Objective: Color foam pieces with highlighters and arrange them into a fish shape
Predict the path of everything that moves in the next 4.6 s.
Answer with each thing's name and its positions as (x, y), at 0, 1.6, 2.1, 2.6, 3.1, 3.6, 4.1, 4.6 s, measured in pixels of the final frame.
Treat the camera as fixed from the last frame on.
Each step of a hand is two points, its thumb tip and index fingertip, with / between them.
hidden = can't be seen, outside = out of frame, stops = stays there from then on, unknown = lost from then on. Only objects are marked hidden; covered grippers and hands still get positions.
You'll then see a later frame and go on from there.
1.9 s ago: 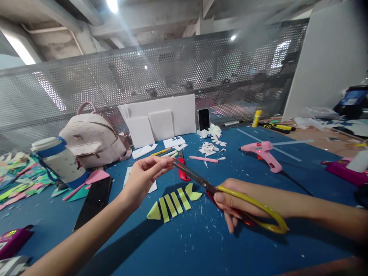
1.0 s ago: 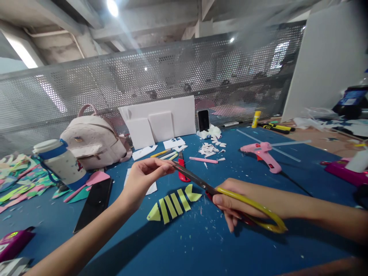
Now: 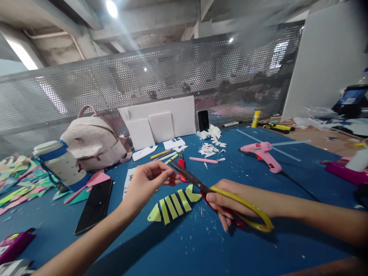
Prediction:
scissors with red and yellow handles: (212, 195) (217, 171) (229, 156) (232, 160) (217, 176) (234, 170) stops
left hand: (174, 168)/(174, 174) (173, 157)/(173, 156) (192, 120)/(190, 119) (180, 125)/(179, 124) (167, 153)/(167, 150) (172, 158)/(170, 158) (166, 161)/(165, 163) (153, 196)/(157, 196)
right hand: (205, 196)/(227, 219) (205, 172)/(224, 186) (223, 151)/(234, 172) (221, 163)/(231, 178) (219, 176)/(222, 175) (175, 174)/(174, 175) (178, 175)/(181, 179) (191, 180)/(190, 182)

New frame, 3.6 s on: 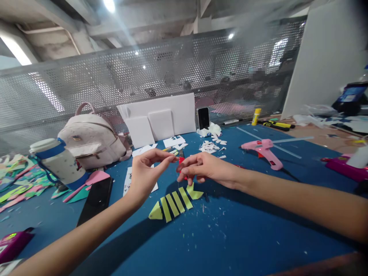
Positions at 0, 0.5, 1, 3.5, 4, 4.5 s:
left hand: (173, 156)/(172, 155) (168, 158)/(167, 160) (154, 193)/(158, 194) unknown
right hand: (177, 171)/(175, 173) (180, 172)/(183, 177) (193, 177)/(191, 180) (196, 184)/(194, 189) (196, 184)/(194, 188) (197, 176)/(195, 176)

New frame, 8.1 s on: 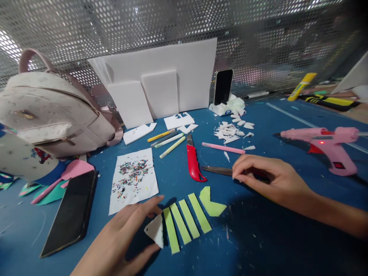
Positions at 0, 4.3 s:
triangular foam fish head: (155, 230) (181, 221)
left hand: (152, 234)/(160, 199) (188, 236)/(189, 192)

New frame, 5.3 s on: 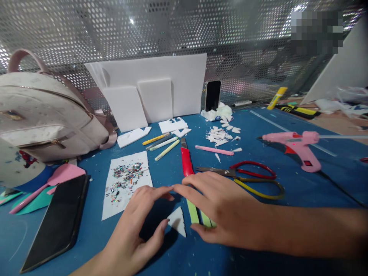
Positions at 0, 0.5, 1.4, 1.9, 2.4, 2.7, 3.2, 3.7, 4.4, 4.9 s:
green and white foam strip: (193, 211) (187, 200) (184, 196) (191, 200) (189, 221) stops
green and white foam strip: (206, 221) (206, 221) (206, 221) (206, 221) (206, 221) (206, 221) (206, 221) (206, 221) (210, 235) (205, 235)
left hand: (164, 216)/(173, 191) (160, 212)/(171, 192) (157, 210)/(171, 198) (157, 211)/(172, 199) (158, 211)/(171, 195) (159, 211)/(171, 194) (158, 213)/(171, 196) (158, 211)/(172, 196) (158, 213)/(173, 199) (158, 213)/(172, 201)
right hand: (193, 221)/(174, 190) (188, 207)/(170, 185) (189, 208)/(171, 186) (192, 204)/(186, 208) (194, 249)/(184, 203) (196, 238)/(184, 206) (206, 235)/(225, 234) (208, 236)/(194, 191) (219, 250)/(205, 236) (234, 247)/(225, 259)

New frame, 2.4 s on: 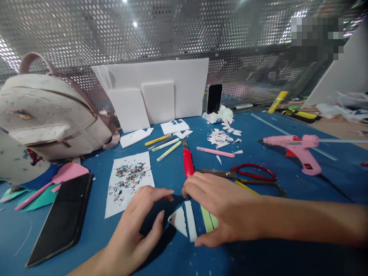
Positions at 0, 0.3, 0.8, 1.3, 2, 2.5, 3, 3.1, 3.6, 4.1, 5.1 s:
green and white foam strip: (207, 220) (207, 220) (207, 220) (207, 220) (212, 233) (207, 233) (187, 230) (187, 230) (191, 219) (207, 223) (200, 223)
left hand: (161, 210)/(174, 194) (161, 209)/(174, 193) (160, 211)/(174, 195) (161, 210)/(175, 195) (161, 212)/(175, 198) (161, 212)/(175, 200) (162, 213)/(176, 200) (165, 216)/(177, 204) (164, 216)/(175, 209) (162, 215)/(175, 208) (162, 214)/(175, 206)
right hand: (195, 248)/(186, 203) (197, 238)/(185, 206) (208, 233)/(226, 233) (209, 236)/(196, 192) (220, 249)/(207, 235) (235, 246)/(227, 257) (213, 243)/(200, 221) (210, 249)/(197, 219) (208, 218)/(209, 212) (215, 209)/(213, 206) (198, 261)/(188, 201)

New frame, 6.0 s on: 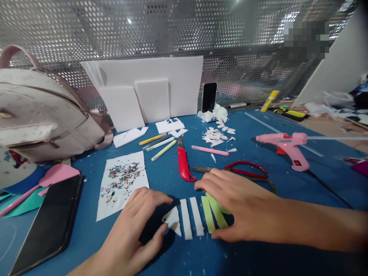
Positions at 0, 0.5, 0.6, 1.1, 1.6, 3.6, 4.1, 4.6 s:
green and white foam strip: (208, 215) (208, 209) (209, 209) (225, 234) (211, 213) stops
green and white foam strip: (218, 212) (218, 212) (218, 212) (218, 212) (218, 212) (246, 230) (222, 198) (222, 211)
right hand: (212, 234)/(196, 192) (214, 224)/(197, 193) (214, 232)/(197, 196) (240, 262)/(212, 217) (205, 199)/(205, 201) (270, 258)/(235, 222) (222, 203)/(211, 191) (231, 236)/(205, 195)

